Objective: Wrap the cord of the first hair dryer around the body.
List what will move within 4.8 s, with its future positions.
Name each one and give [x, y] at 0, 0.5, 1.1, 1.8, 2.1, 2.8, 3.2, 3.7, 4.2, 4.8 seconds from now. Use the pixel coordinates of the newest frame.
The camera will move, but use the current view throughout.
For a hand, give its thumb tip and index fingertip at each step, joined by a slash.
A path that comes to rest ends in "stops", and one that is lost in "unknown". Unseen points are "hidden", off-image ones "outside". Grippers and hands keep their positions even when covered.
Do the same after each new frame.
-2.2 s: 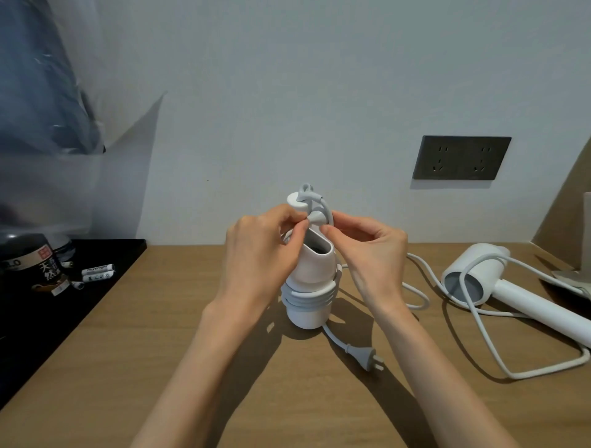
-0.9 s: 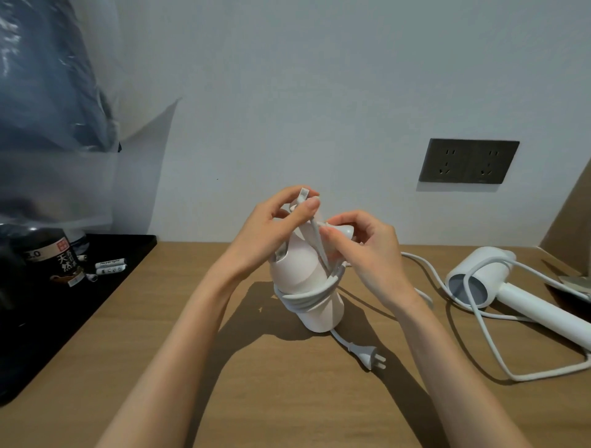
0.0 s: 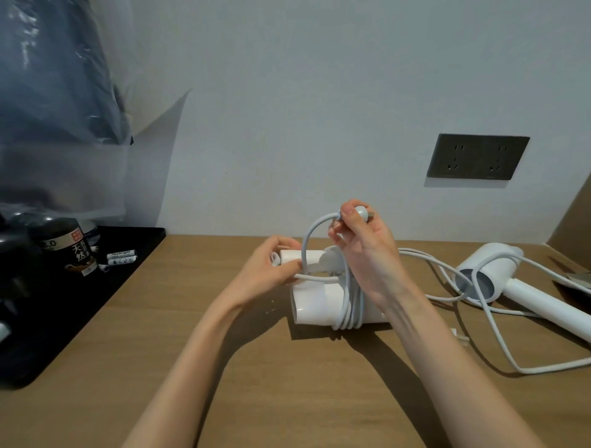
white hair dryer with tapered nozzle: [334, 291] [330, 291] [324, 285] [321, 285] [321, 286] [318, 285] [325, 278] [312, 265] [313, 242] [314, 238]
left hand: [302, 262]/[302, 248] [300, 265]/[306, 256] [286, 264]/[295, 253] [286, 271]/[292, 258] [285, 271]/[292, 258] [278, 261]/[288, 257] [319, 289]/[308, 248] [295, 281]/[294, 240] [300, 259]/[298, 222] [304, 256]/[294, 217]
right hand: [342, 207]/[340, 206] [355, 202]/[359, 207] [383, 224]/[382, 222] [351, 262]/[345, 262] [365, 252]/[359, 256] [330, 299]/[333, 244] [329, 304]/[342, 243] [321, 287]/[329, 232] [322, 260]/[330, 216] [328, 248]/[331, 210]

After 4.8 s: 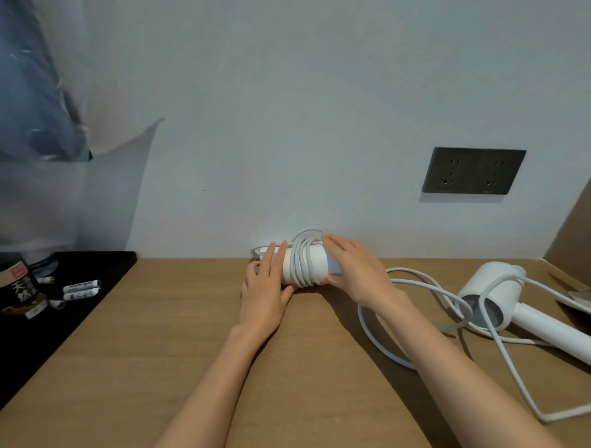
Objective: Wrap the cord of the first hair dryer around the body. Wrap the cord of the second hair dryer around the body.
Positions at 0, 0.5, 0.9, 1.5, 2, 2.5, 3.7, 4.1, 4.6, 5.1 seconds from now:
white hair dryer with tapered nozzle: [304, 262] [333, 289] stops
white hair dryer with yellow warning label: [506, 304] [506, 304] [506, 304] [499, 310] [460, 256] [372, 247] [224, 258] [256, 245] [302, 217] [310, 231]
left hand: [294, 282]/[282, 239] [348, 278]/[353, 238] [465, 311]/[463, 271] [430, 311]/[407, 331] [443, 302]/[434, 219] [408, 295]/[385, 208] [241, 233]/[212, 226] [283, 230]/[249, 221] [329, 230]/[314, 167] [337, 223]/[315, 188]
right hand: [320, 273]/[322, 230] [413, 275]/[403, 248] [552, 326]/[546, 297] [521, 342]/[525, 318] [495, 301]/[501, 261] [404, 295]/[430, 246] [512, 313]/[449, 280] [372, 284]/[362, 230] [385, 266]/[381, 233] [378, 263]/[375, 247]

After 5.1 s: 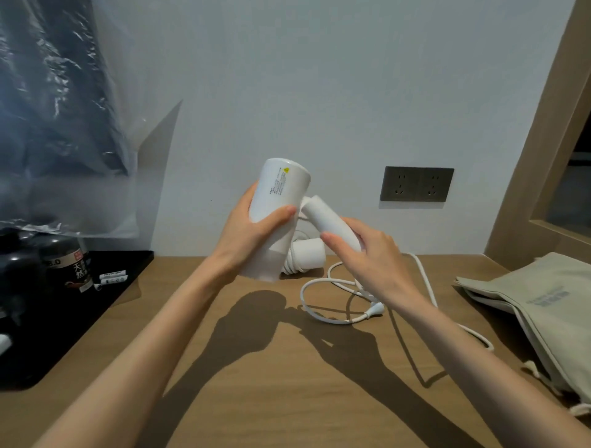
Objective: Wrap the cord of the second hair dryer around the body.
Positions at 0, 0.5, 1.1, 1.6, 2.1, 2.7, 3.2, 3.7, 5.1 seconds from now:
white hair dryer with yellow warning label: [284, 216] [302, 207] [275, 244] [309, 267] [301, 240] [290, 238] [299, 255] [295, 259] [299, 280]
left hand: [296, 206]/[286, 189] [317, 193]/[293, 179] [268, 223]/[290, 231] [322, 253]/[321, 222] [315, 225]/[297, 201] [290, 215]/[270, 210] [292, 244]/[276, 214] [288, 240]/[269, 237] [266, 256]/[281, 249]
right hand: [323, 232]/[324, 224] [332, 215]/[330, 207] [320, 280]/[349, 311] [342, 216]/[357, 245] [340, 206]/[340, 221] [316, 242]/[310, 214] [326, 257]/[310, 231] [327, 256]/[320, 240] [333, 288]/[321, 285]

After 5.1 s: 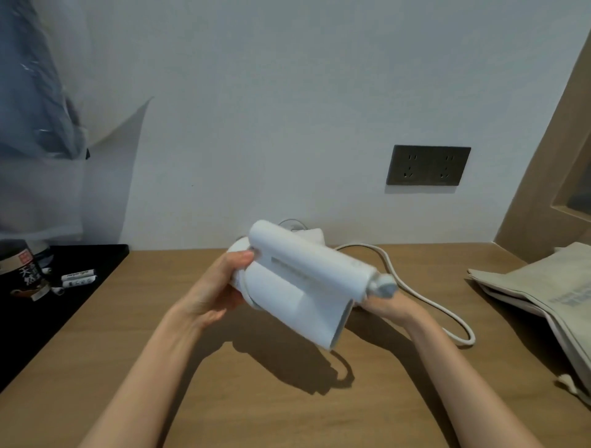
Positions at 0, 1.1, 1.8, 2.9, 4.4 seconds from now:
white hair dryer with yellow warning label: [297, 285] [283, 264] [258, 232] [299, 276] [274, 258]
left hand: [258, 261]/[276, 247] [274, 253]/[259, 228] [228, 226]/[218, 224] [262, 255]/[278, 238] [265, 243]/[246, 225]
right hand: [337, 291]/[323, 289] [319, 217]/[313, 238] [251, 266]/[240, 285] [332, 287]/[334, 285] [299, 227]/[298, 240]

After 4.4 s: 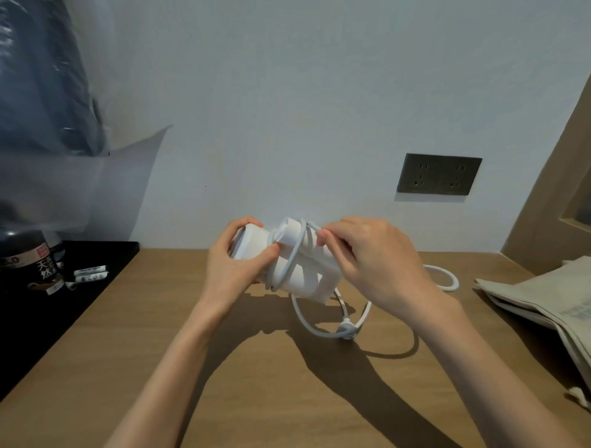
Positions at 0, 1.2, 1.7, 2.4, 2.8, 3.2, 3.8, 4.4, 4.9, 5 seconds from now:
white hair dryer with yellow warning label: [292, 261] [292, 235] [304, 284] [309, 311] [306, 284] [292, 256] [290, 239] [283, 230] [289, 232] [288, 233]
left hand: [282, 246]/[263, 228] [255, 227]/[262, 230] [267, 265]/[284, 248] [284, 281]/[294, 260] [282, 264]/[282, 246] [268, 242]/[256, 226] [259, 234]/[245, 226] [248, 226]/[245, 222] [252, 226]/[252, 221] [251, 226]/[254, 223]
right hand: [320, 231]/[316, 244] [302, 285]/[310, 312] [348, 274]/[365, 289] [336, 235]/[343, 270] [331, 226]/[331, 263] [315, 237]/[309, 251] [300, 257]/[288, 278] [297, 265]/[290, 299] [292, 268]/[285, 294] [294, 271]/[287, 293]

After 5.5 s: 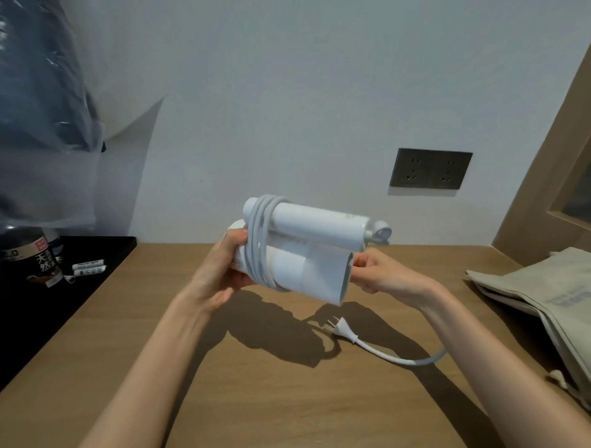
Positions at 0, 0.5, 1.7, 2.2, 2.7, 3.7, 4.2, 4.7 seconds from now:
white hair dryer with yellow warning label: [295, 251] [313, 288] [295, 260] [292, 257] [283, 253] [282, 233] [290, 247] [290, 246]
left hand: [261, 233]/[274, 222] [286, 263]/[294, 240] [271, 244]/[265, 227] [269, 242]/[262, 231] [268, 240]/[255, 225] [251, 226]/[248, 224] [262, 236]/[259, 236] [264, 242]/[266, 247]
right hand: [329, 269]/[336, 283] [330, 263]/[334, 282] [342, 203]/[337, 229] [317, 221]/[319, 242] [325, 222]/[306, 228] [295, 257]/[285, 282] [300, 272]/[318, 306] [306, 280]/[321, 238]

